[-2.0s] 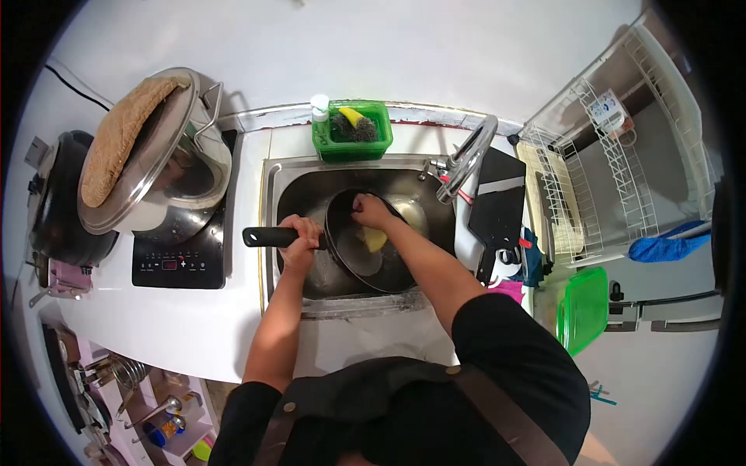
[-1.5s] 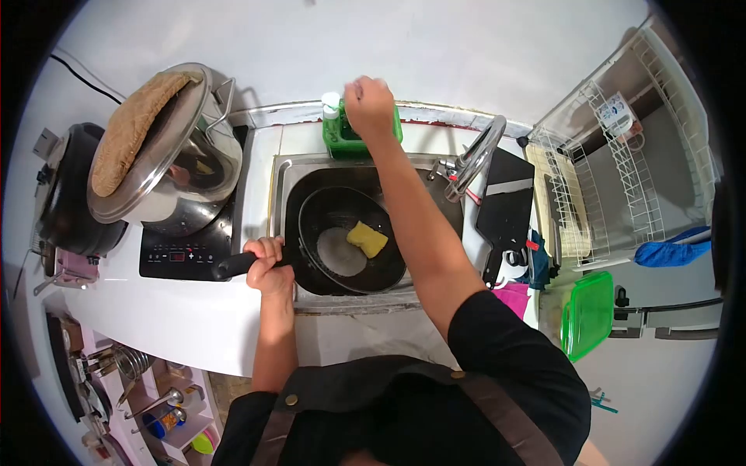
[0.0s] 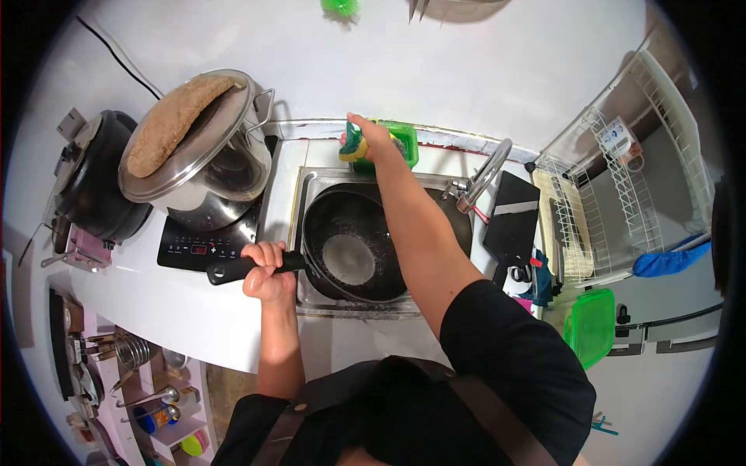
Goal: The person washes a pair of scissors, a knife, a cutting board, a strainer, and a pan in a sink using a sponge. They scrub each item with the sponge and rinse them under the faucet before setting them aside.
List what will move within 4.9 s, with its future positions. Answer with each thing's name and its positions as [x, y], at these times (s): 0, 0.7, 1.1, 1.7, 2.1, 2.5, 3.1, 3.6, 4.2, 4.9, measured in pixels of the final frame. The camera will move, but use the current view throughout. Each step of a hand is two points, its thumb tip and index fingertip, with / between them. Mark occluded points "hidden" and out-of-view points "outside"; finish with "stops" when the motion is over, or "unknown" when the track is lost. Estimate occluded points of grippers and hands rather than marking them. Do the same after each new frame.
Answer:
black frying pan with long handle: [353, 246] [388, 252] [388, 245] [385, 245] [384, 247] [390, 245] [384, 243] stops
yellow and green sponge: [352, 143] [399, 282] [368, 259] [411, 250] [389, 237] [358, 219] [375, 280] [360, 241] [362, 227] [364, 209]
left hand: [267, 269]/[259, 261] [314, 249]/[310, 244] [323, 245]/[316, 243] [326, 239]/[319, 235] [324, 242]/[317, 237] stops
right hand: [349, 111]/[352, 118] [385, 272]/[387, 267] [367, 246]/[369, 240] [410, 256]/[414, 249] [357, 253]/[356, 258] [364, 213]/[363, 215] [372, 267]/[375, 264] [367, 250]/[367, 236] [407, 254]/[411, 251] [366, 208]/[369, 202]

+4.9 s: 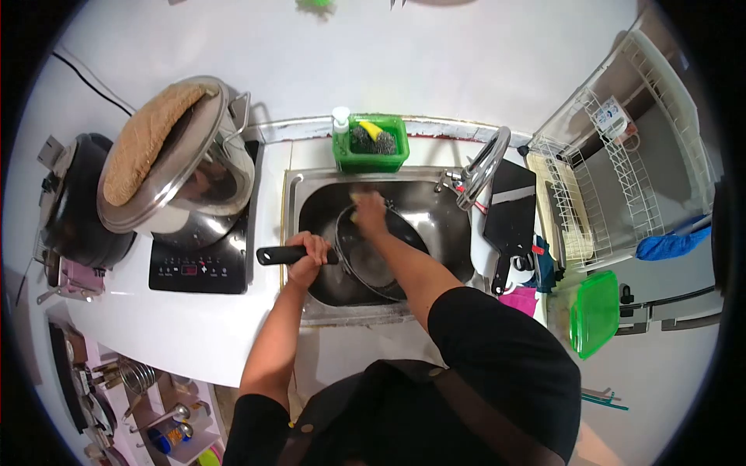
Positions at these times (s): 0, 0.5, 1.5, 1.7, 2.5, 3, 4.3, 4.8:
black frying pan with long handle: [380, 250] [384, 253] [393, 264] [393, 256] [387, 233] [412, 237] [375, 239] [391, 246]
yellow and green sponge: [357, 210] [358, 211] [409, 229] [404, 234] [387, 249] [378, 257] [381, 132] [393, 130]
left hand: [318, 255]/[310, 251] [325, 255]/[316, 251] [383, 218]/[367, 225] [362, 221]/[354, 225] [314, 241]/[323, 249] [367, 262]/[367, 274] [321, 237]/[322, 245] [361, 199]/[359, 210]
right hand: [358, 207]/[360, 201] [358, 221]/[358, 218] [400, 236]/[412, 225] [420, 205]/[424, 209] [417, 198]/[397, 191] [405, 241]/[389, 233] [404, 108]/[405, 105] [434, 189]/[428, 195]

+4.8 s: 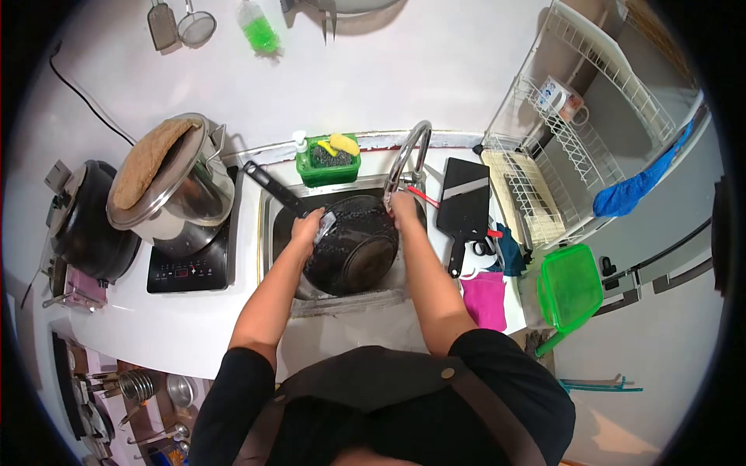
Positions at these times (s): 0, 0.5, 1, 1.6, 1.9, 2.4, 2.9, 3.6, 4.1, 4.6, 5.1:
black frying pan with long handle: [352, 245] [374, 252] [372, 254] [371, 252] [372, 253] [372, 253] [380, 249] [375, 248] [350, 251] [350, 247] [355, 218]
left hand: [321, 204]/[321, 215] [344, 193]/[353, 198] [325, 170]/[335, 173] [277, 153]/[302, 144] [281, 155]/[314, 148] [286, 132]/[301, 127] [367, 203]/[363, 210] [353, 208]/[343, 214] [307, 216]/[308, 233] [305, 219]/[305, 231] [302, 224]/[313, 232]
right hand: [386, 192]/[382, 198] [367, 185]/[360, 188] [362, 180]/[350, 181] [364, 179]/[354, 176] [377, 180]/[365, 179] [379, 184]/[364, 181] [362, 189]/[356, 194] [338, 231]/[335, 222] [344, 207]/[353, 197] [345, 195]/[366, 191] [358, 235]/[337, 222]

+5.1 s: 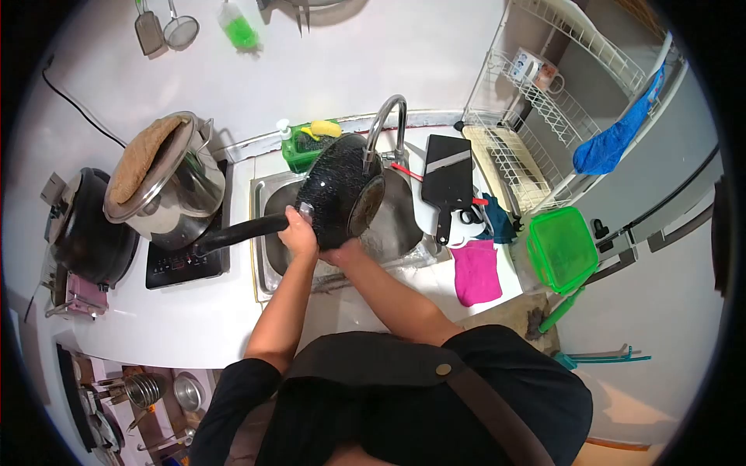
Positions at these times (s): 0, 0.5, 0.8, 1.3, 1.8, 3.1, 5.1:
black frying pan with long handle: [340, 195] [330, 223] [323, 215] [343, 216] [351, 217] [332, 204] [326, 201]
left hand: [289, 202]/[301, 211] [292, 221]/[281, 226] [262, 193]/[265, 184] [293, 174]/[300, 172] [304, 169]/[313, 179] [308, 166]/[309, 167] [280, 181]/[279, 185]
right hand: [345, 212]/[324, 201] [375, 194]/[361, 197] [373, 226]/[376, 222] [341, 160]/[339, 166] [334, 163]/[328, 167] [339, 176]/[337, 178] [330, 236]/[315, 225]

